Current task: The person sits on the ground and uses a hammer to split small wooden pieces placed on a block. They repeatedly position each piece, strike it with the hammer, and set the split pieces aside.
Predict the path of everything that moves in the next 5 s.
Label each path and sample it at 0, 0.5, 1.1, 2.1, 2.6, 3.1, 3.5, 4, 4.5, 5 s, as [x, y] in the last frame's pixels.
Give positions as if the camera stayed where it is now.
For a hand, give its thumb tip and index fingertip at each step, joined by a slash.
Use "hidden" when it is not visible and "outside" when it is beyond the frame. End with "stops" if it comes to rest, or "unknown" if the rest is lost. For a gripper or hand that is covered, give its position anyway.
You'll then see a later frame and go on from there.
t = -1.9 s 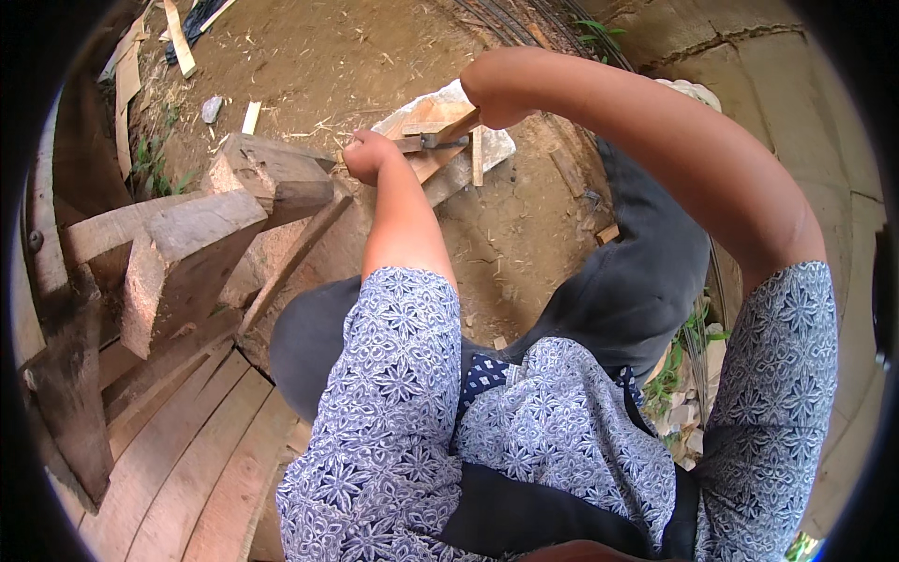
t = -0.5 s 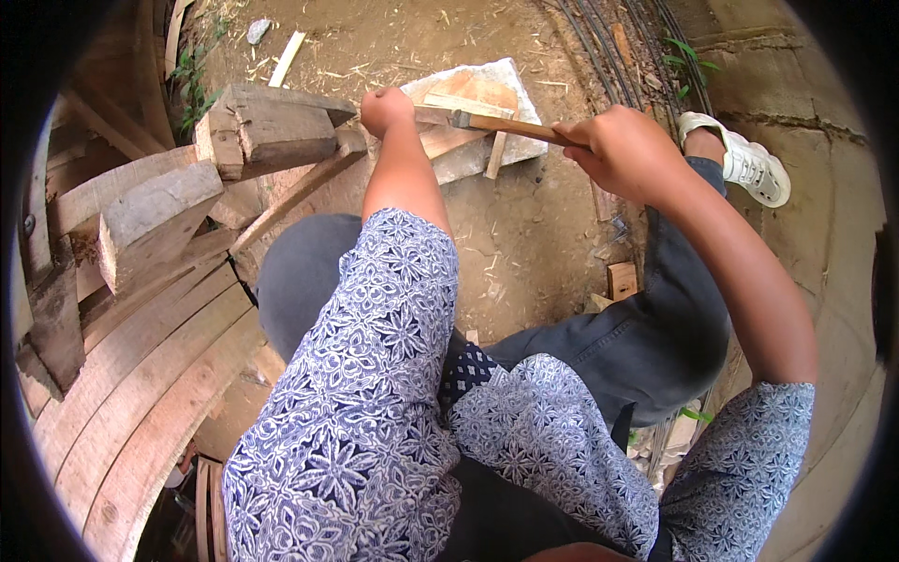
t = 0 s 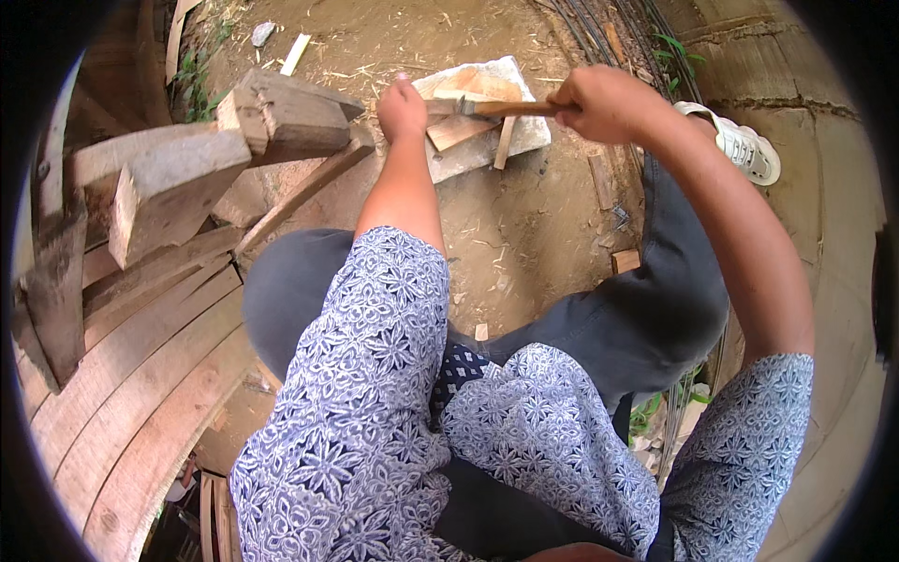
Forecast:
claw hammer with wooden handle: [508, 108] [504, 79] [485, 78] [520, 78] [477, 86] [508, 85] [504, 89] [496, 97] [520, 97] [529, 93]
short wooden stick: [440, 107] [424, 80] [435, 81] [449, 86] [427, 83] [447, 87] [445, 82] [437, 82] [446, 81] [447, 75]
left hand: [408, 80]/[403, 86] [428, 96]/[414, 93] [438, 90]/[426, 107] [440, 99]/[434, 86] [436, 97]/[421, 90] [441, 97]/[432, 79] [441, 99]/[429, 84] [434, 97]/[422, 84] [436, 93]/[434, 75] [438, 88]/[438, 70]
right hand: [565, 116]/[561, 107] [549, 77]/[556, 80] [523, 73]/[557, 77] [545, 63]/[576, 72] [508, 86]/[544, 104] [534, 73]/[564, 82] [542, 85]/[565, 99] [535, 89]/[550, 101] [556, 87]/[576, 100] [567, 87]/[589, 104]

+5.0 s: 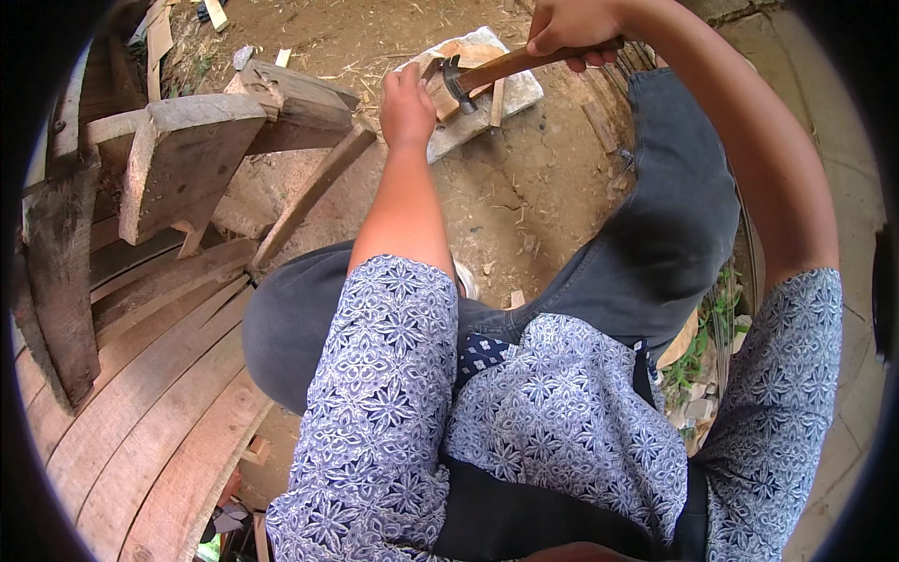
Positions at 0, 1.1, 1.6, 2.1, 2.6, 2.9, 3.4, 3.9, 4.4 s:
claw hammer with wooden handle: [500, 67] [477, 77] [454, 68] [431, 74] [433, 75] [491, 92] [541, 103] [574, 129] [576, 134]
short wooden stick: [430, 70] [417, 63] [418, 70] [421, 86] [424, 100] [425, 107] [425, 107] [425, 107] hidden
left hand: [423, 84]/[420, 67] [428, 78]/[414, 70] [414, 70]/[420, 89] [382, 57]/[401, 63] [391, 62]/[403, 75] [367, 87]/[385, 99] [432, 29]/[424, 34] [507, 39]/[491, 23] [447, 69]/[442, 71]
right hand: [535, 54]/[560, 67] [519, 87]/[529, 91] [475, 72]/[517, 75] [481, 73]/[482, 75] [482, 76]/[485, 75] [541, 118]/[544, 117] [592, 147]/[584, 126] [611, 177]/[604, 155] [605, 169]/[596, 153]

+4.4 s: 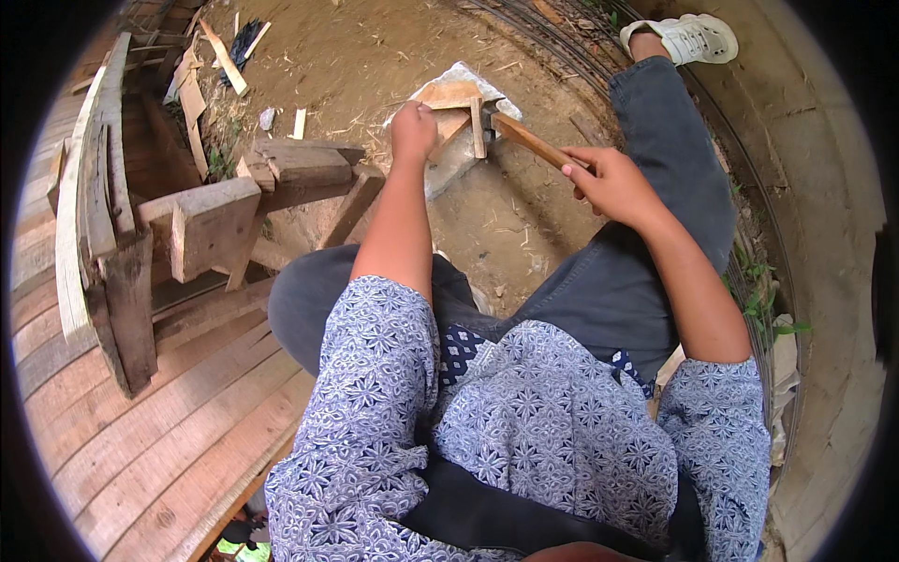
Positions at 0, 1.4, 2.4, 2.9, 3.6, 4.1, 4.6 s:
claw hammer with wooden handle: [531, 142] [512, 100] [483, 120] [530, 78] [682, 75] [712, 86] [715, 88]
short wooden stick: hidden [425, 124] [411, 133] [403, 139] stops
left hand: [423, 108]/[422, 110] [429, 125]/[423, 114] [420, 116]/[422, 113] [530, 137]/[530, 132] [607, 172]/[608, 165] [595, 163]/[598, 153] [600, 163]/[600, 158]
right hand: [564, 169]/[559, 154] [535, 126]/[533, 121] [486, 155]/[501, 146] [520, 80]/[527, 85] [680, 59]/[661, 56] [719, 75]/[686, 62] [724, 79]/[691, 66]

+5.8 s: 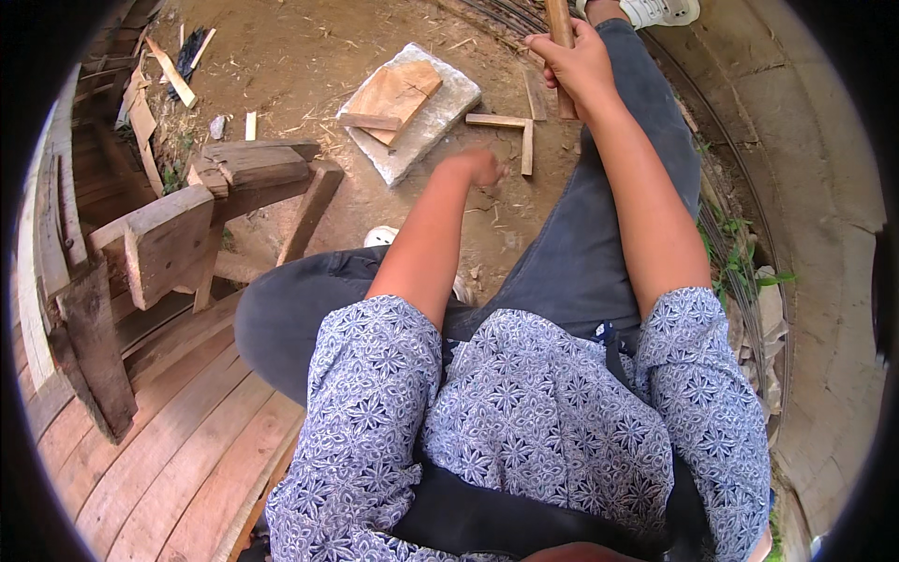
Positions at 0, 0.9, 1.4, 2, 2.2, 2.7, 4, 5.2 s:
claw hammer with wooden handle: [559, 28] [568, 28] [490, 30] [498, 40] [495, 44] [499, 55] [481, 39] [335, 74]
L-shaped joined wooden strips: [523, 125] [489, 54] [492, 118] [496, 110] [484, 115] [463, 107] [494, 118] [396, 87]
short wooden stick: [369, 121] [369, 121] [369, 121] [369, 121] [369, 121] [369, 121] [371, 98] hidden
left hand: [496, 169]/[492, 166] [469, 67]/[457, 62] [464, 64]/[457, 88] [450, 52]/[456, 84] [456, 58]/[468, 82] [442, 55]/[459, 70] [374, 89]/[351, 85] [373, 77]/[376, 64]
right hand: [525, 39]/[545, 29] [535, 40]/[539, 36] [478, 73]/[485, 55] [478, 75]/[488, 64] [480, 79]/[488, 64] [483, 83]/[487, 78] [480, 82]/[488, 67] [393, 68]/[371, 59]

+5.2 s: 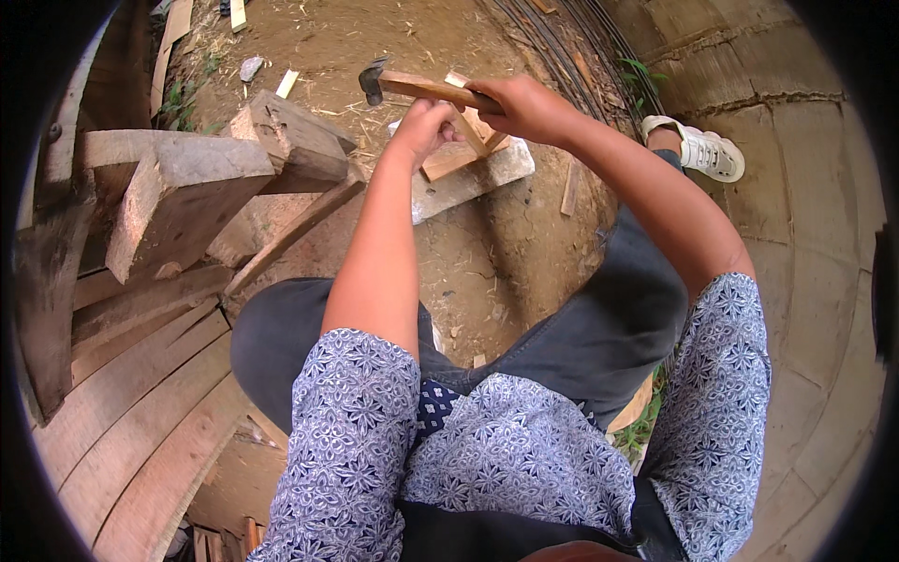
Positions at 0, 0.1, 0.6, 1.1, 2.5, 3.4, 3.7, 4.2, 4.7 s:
claw hammer with wooden handle: [428, 90] [428, 88] [453, 69] [557, 94] [533, 85] [521, 91] stops
L-shaped joined wooden strips: [475, 135] [477, 133] [491, 106] [491, 121] [484, 106] [475, 111] stops
short wooden stick: hidden hidden hidden [452, 151] [446, 128] hidden hidden hidden [442, 140]
left hand: [455, 110]/[458, 96] [458, 107]/[459, 93] [462, 102]/[448, 86] [454, 126]/[448, 102] [448, 130]/[438, 108] [442, 135]/[436, 111] [441, 137]/[432, 114] [444, 135]/[432, 108] [439, 134]/[425, 105]
right hand: [486, 117]/[470, 96] [486, 116]/[469, 95] [508, 107]/[495, 77] [537, 103]/[536, 102] [517, 91]/[516, 86] [504, 96]/[506, 88] stops

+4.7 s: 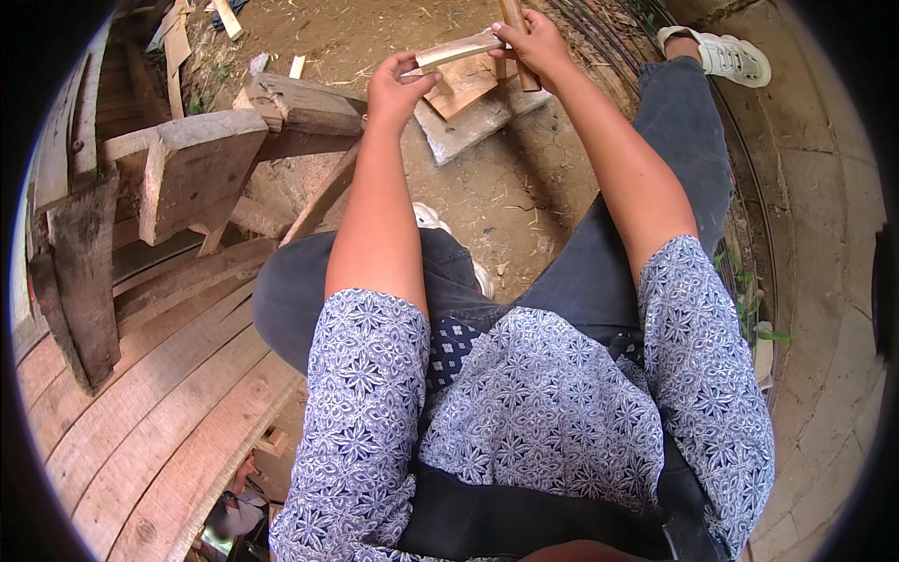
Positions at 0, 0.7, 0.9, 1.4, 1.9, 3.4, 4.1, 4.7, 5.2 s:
claw hammer with wooden handle: [514, 21] [514, 23] [515, 22] [516, 23] [513, 22] [409, 13] [404, 17] [420, 30] [402, 20]
L-shaped joined wooden strips: [471, 46] [469, 47] [469, 47] [468, 48] [468, 48] [433, 56] [431, 57] [431, 77] [436, 81]
short wooden stick: [433, 76] [443, 81] [443, 82] [436, 86] [436, 85] [440, 87] [433, 83] [423, 90] [431, 97]
left hand: [440, 76]/[420, 54] [439, 73]/[423, 52] [438, 73]/[422, 54] [433, 76]/[419, 56] [439, 73]/[422, 53] [445, 67]/[428, 48] [430, 45]/[426, 42] [411, 55]/[412, 52] [412, 63]/[411, 59]
right hand: [492, 29]/[501, 20] [494, 29]/[503, 21] [494, 28]/[503, 19] [494, 30]/[504, 20] [492, 29]/[502, 17] [430, 48]/[431, 27] [426, 49]/[427, 28] [419, 50]/[424, 42] [417, 52]/[416, 36]

